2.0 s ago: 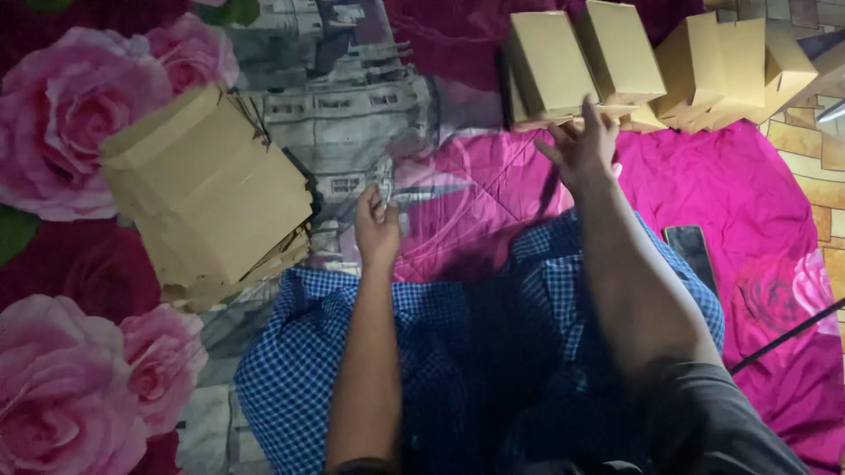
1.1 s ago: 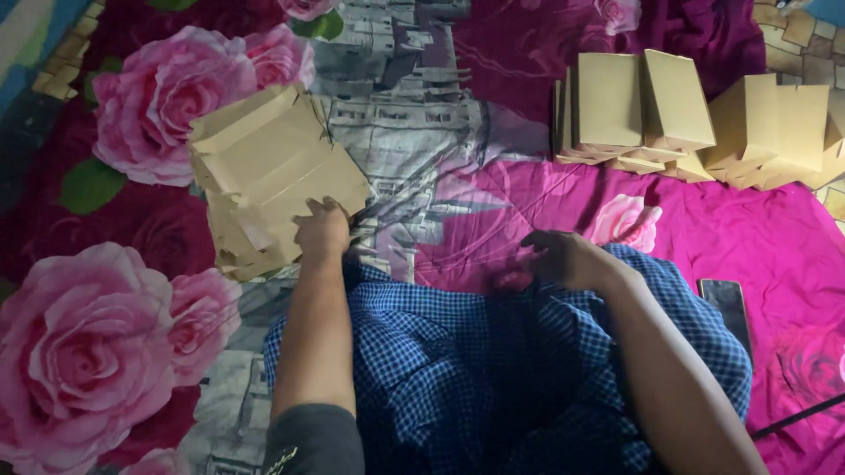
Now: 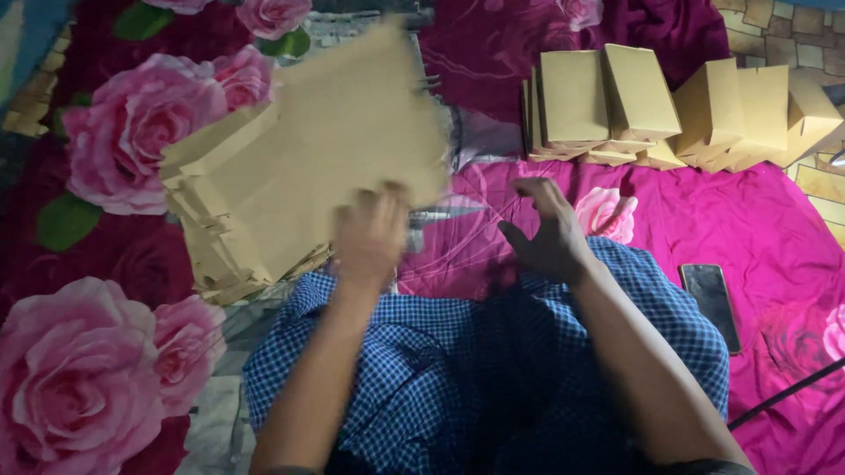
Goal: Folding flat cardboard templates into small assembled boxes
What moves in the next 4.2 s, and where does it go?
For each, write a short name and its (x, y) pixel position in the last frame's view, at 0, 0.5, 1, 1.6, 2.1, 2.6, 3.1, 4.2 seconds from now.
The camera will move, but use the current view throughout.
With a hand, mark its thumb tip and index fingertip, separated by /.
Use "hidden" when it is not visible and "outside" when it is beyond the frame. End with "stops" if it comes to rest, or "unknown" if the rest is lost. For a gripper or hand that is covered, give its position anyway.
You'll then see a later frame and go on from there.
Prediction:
brown cardboard box template: (330, 145) (436, 201) (448, 208) (447, 210) stops
left hand: (392, 203)/(399, 192) (450, 269)/(452, 274) (428, 259)/(419, 266) (432, 260)/(435, 263) (409, 268)/(419, 266) (425, 280)/(436, 261) stops
right hand: (500, 225)/(511, 184) (482, 270)/(486, 266) (486, 259)/(487, 252) (474, 262)/(472, 252) (499, 261)/(497, 247) (572, 256)/(567, 255) (675, 316)/(686, 308) (716, 335)/(730, 284)

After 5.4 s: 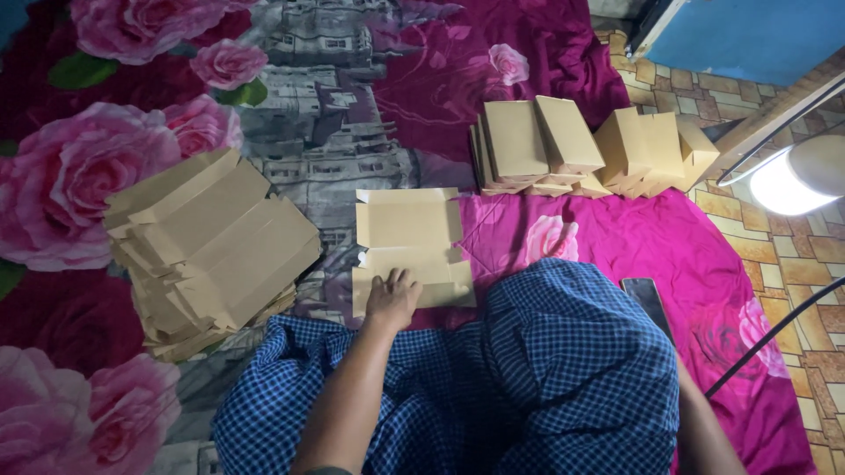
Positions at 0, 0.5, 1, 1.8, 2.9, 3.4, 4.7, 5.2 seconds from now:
brown cardboard box template: (412, 251) (412, 246) (407, 247) (417, 246) (422, 251) (426, 244) (397, 236) (400, 237)
left hand: (403, 303)/(413, 298) (415, 295)/(415, 296) (417, 292)/(414, 288) (389, 254)/(386, 257) (384, 270)/(365, 251) (382, 228)/(393, 219) (387, 281)/(390, 288) (382, 287)/(382, 287)
right hand: (634, 333)/(638, 296) (660, 302)/(656, 272) (517, 280)/(507, 248) (458, 266)/(455, 262) (476, 287)/(470, 231) (469, 230)/(468, 221) (426, 281)/(427, 277) (454, 281)/(469, 245)

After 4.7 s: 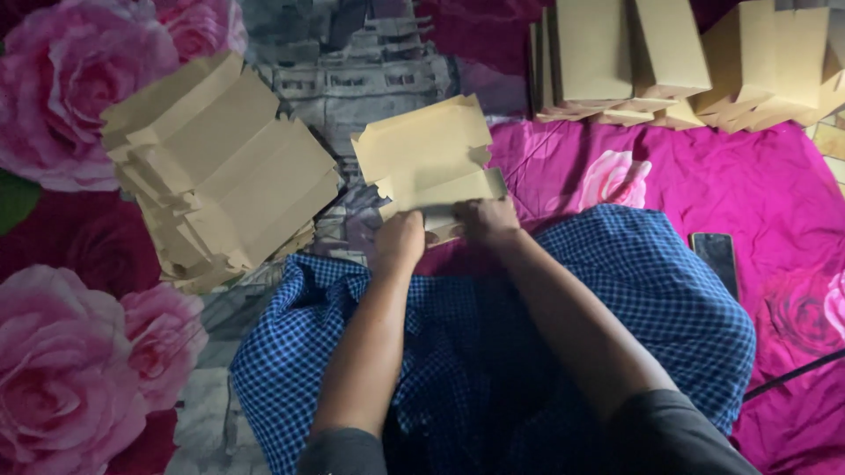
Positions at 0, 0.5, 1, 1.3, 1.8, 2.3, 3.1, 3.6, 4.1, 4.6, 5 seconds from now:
brown cardboard box template: (428, 169) (431, 171) (428, 169) (431, 166) (442, 195) (439, 198) (458, 196) (463, 170) (466, 163) (463, 165) (480, 187)
left hand: (414, 223)/(417, 229) (407, 230)/(408, 229) (425, 225)/(428, 231) (431, 236)/(429, 234) (408, 207)/(413, 201) (436, 209)/(438, 205) (407, 204)/(418, 208) (415, 217)/(429, 197) (408, 238)/(411, 225) (411, 234)/(408, 233) (403, 236)/(406, 233)
right hand: (458, 224)/(459, 219) (490, 223)/(511, 181) (482, 222)/(495, 164) (492, 217)/(477, 204) (492, 206)/(480, 193) (455, 233)/(445, 199) (545, 171)/(543, 155) (503, 227)/(485, 200) (473, 227)/(471, 235) (451, 237)/(453, 233) (449, 237)/(449, 222)

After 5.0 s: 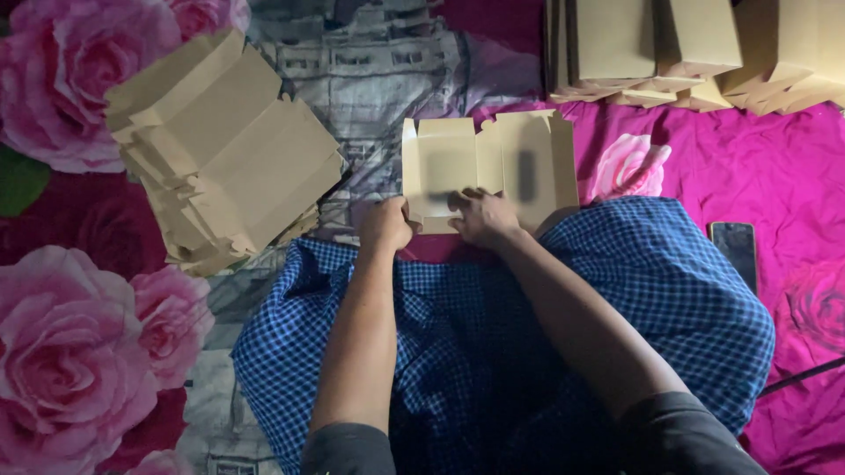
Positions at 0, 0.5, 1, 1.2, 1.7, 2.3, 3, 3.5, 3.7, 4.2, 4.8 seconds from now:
brown cardboard box template: (486, 172) (487, 172) (461, 172) (453, 173) (454, 172) (455, 171) (450, 168) (453, 165) (435, 167) (416, 171) (422, 163)
left hand: (406, 221)/(410, 218) (412, 217)/(402, 200) (391, 215)/(380, 205) (379, 175)/(381, 195) (457, 253)/(450, 213) (439, 204)/(440, 210) (459, 219)/(459, 219) (459, 232)/(454, 213) (449, 228)/(444, 219) (443, 208)/(440, 208) (458, 193)/(462, 187)
right hand: (454, 222)/(454, 207) (437, 229)/(452, 215) (483, 210)/(484, 206) (479, 221)/(482, 222) (481, 232)/(489, 222) (478, 229)/(488, 219) (493, 203)/(500, 175) (521, 187)/(522, 178) (513, 205)/(519, 192) (498, 201)/(504, 195) (537, 181)/(533, 171)

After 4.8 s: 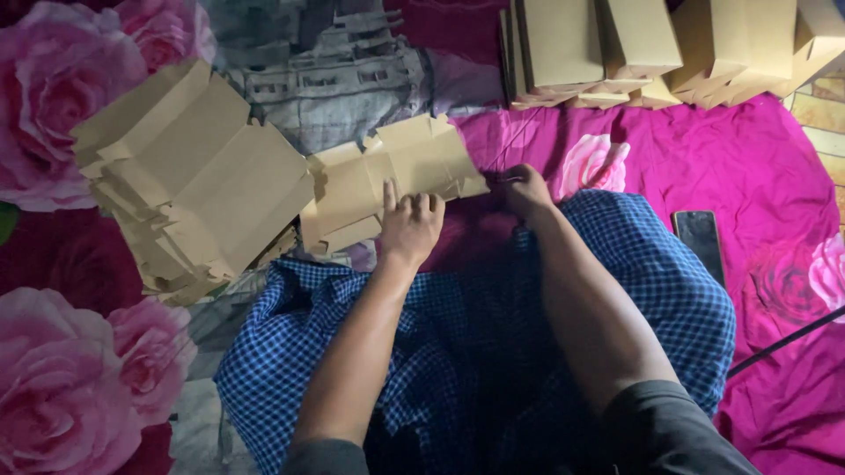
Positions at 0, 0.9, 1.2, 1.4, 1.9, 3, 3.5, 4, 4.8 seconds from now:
brown cardboard box template: (389, 179) (420, 178) (449, 179) (455, 183) (459, 182) (457, 176) (429, 183) (428, 183) (400, 181)
left hand: (427, 206)/(431, 199) (340, 173)/(340, 164) (378, 227)/(370, 202) (389, 256)/(396, 233) (408, 232)/(383, 221) (401, 230)/(376, 211) (371, 233)/(345, 219) (409, 228)/(415, 222) (393, 228)/(394, 222)
right hand: (505, 188)/(501, 179) (500, 173)/(504, 158) (520, 181)/(527, 171) (538, 179)/(546, 171) (449, 254)/(441, 218) (436, 207)/(455, 175) (445, 253)/(447, 223) (432, 227)/(448, 203) (451, 252)/(454, 223)

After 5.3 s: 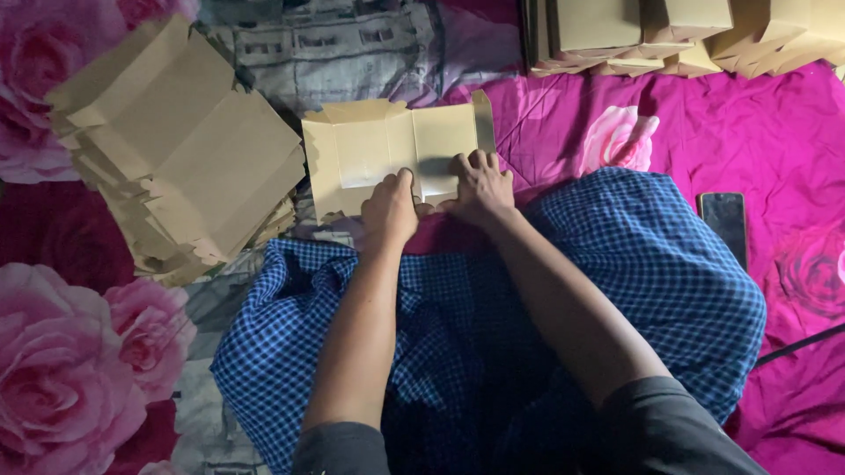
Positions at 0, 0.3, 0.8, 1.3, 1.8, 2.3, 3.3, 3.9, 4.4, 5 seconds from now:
brown cardboard box template: (399, 158) (395, 160) (395, 164) (426, 188) (433, 201) (399, 197) (426, 172) (403, 184) (409, 172) (406, 118)
left hand: (420, 205)/(407, 188) (427, 198)/(432, 195) (438, 201)/(443, 198) (469, 192)/(470, 185) (438, 184)/(442, 180) (452, 202)/(447, 201) (444, 205)/(453, 196) (437, 210)/(450, 185) (458, 210)/(456, 195) (481, 226)/(479, 197)
right hand: (444, 201)/(457, 156) (493, 195)/(490, 147) (486, 207)/(478, 185) (504, 189)/(463, 161) (478, 195)/(490, 154) (473, 192)/(473, 183) (481, 199)/(482, 157) (481, 198)/(478, 173) (485, 194)/(484, 181) (519, 158)/(510, 123)

